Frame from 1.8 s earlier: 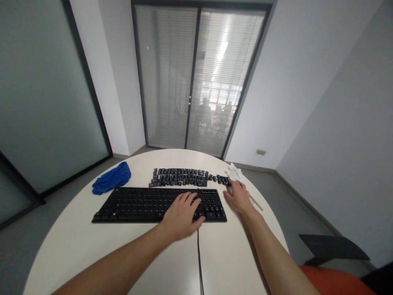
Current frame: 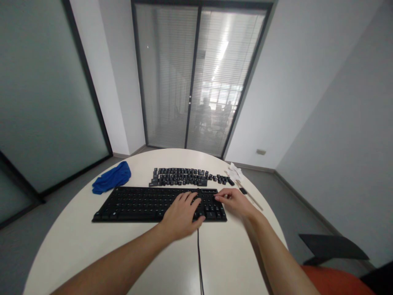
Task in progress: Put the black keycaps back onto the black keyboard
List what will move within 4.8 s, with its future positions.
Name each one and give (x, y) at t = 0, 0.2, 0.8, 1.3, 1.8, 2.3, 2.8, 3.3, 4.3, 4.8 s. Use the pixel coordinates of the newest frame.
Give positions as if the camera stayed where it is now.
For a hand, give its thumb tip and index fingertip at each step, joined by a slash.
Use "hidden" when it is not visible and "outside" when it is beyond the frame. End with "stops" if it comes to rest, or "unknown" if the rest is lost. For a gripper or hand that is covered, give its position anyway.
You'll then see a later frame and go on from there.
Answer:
black keycap: (224, 182) (224, 182) (224, 182) (224, 182) (224, 182) (224, 182) (225, 184) (227, 187) (210, 200) (210, 202)
right hand: (215, 198)/(215, 199) (216, 197)/(215, 199) (217, 202)/(214, 201) (215, 200)/(215, 204) (215, 202)/(212, 189) (217, 194)/(216, 186) (225, 191)/(225, 180) (228, 189)/(225, 185) (212, 202)/(209, 200) (212, 204)/(210, 203)

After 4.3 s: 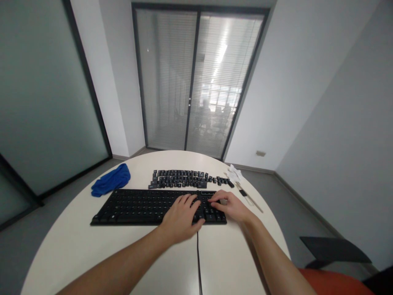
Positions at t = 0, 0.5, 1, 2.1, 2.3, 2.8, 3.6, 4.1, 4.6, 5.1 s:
black keycap: (219, 183) (219, 183) (219, 183) (219, 183) (219, 183) (219, 184) (221, 187) (222, 190) (211, 197) (205, 202)
right hand: (211, 204)/(208, 202) (211, 206)/(210, 205) (211, 203)/(208, 189) (211, 205)/(208, 191) (216, 193)/(216, 181) (221, 193)/(219, 179) (221, 192)/(218, 185) (222, 190)/(219, 188) (213, 199)/(210, 195) (207, 205)/(203, 202)

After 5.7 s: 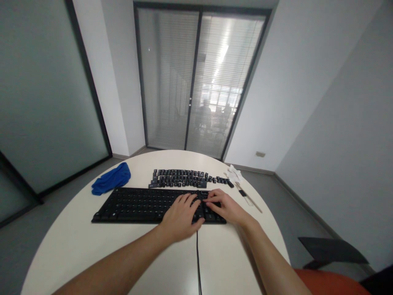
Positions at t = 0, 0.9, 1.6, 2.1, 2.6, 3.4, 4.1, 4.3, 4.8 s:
long black keycap: (231, 184) (231, 184) (231, 184) (231, 184) (231, 184) (231, 185) (229, 191) (230, 191) (222, 201)
right hand: (206, 204)/(202, 203) (207, 206)/(205, 204) (207, 206)/(206, 205) (209, 202)/(207, 190) (208, 205)/(208, 189) (228, 189)/(228, 183) (232, 194)/(232, 195) (229, 194)/(229, 192) (220, 200)/(220, 200)

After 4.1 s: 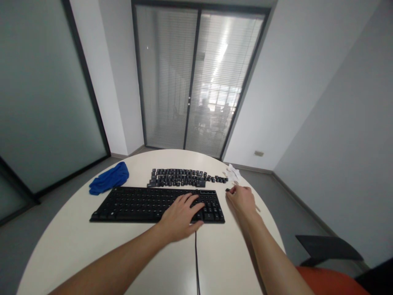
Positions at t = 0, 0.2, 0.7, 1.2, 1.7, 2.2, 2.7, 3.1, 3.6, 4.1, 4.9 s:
long black keycap: (228, 190) (228, 190) (220, 200) stops
right hand: (230, 193)/(231, 194) (227, 193)/(228, 191) (219, 199)/(218, 199) (218, 201)/(220, 202) (215, 200)/(220, 201) (214, 200)/(220, 200) (214, 200)/(219, 201) (213, 200)/(221, 199) (215, 200)/(221, 200) (213, 201)/(220, 199) (216, 199)/(219, 200)

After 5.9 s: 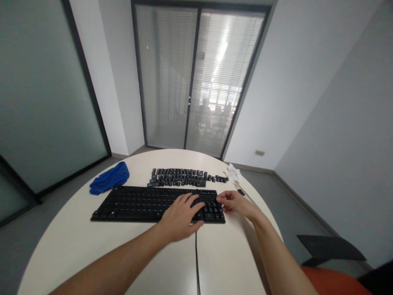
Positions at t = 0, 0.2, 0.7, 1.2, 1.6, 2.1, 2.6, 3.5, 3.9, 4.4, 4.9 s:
black keycap: (227, 179) (227, 179) (227, 179) (227, 179) (227, 179) (227, 179) (227, 179) (227, 179) (228, 181) (229, 181) (220, 191)
right hand: (215, 199)/(218, 201) (215, 198)/(217, 199) (219, 203)/(217, 199) (220, 203)/(216, 199) (221, 206)/(217, 200) (219, 205)/(217, 199) (218, 206)/(217, 202) (226, 188)/(228, 178) (223, 186)/(226, 179) (227, 184)/(227, 182) (222, 195)/(219, 194)

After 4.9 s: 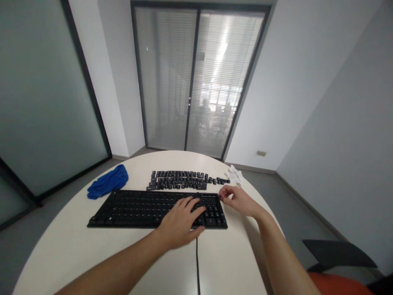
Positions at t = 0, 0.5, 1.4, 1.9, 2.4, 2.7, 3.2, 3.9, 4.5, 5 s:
black keycap: (221, 196) (215, 203) stops
right hand: (224, 199)/(220, 198) (216, 205)/(214, 203) (215, 203)/(213, 203) (215, 203)/(213, 195) (213, 201)/(210, 193) (213, 202)/(211, 193) (213, 203)/(210, 193) (227, 187)/(227, 181) (225, 189)/(225, 182) (226, 188)/(225, 185)

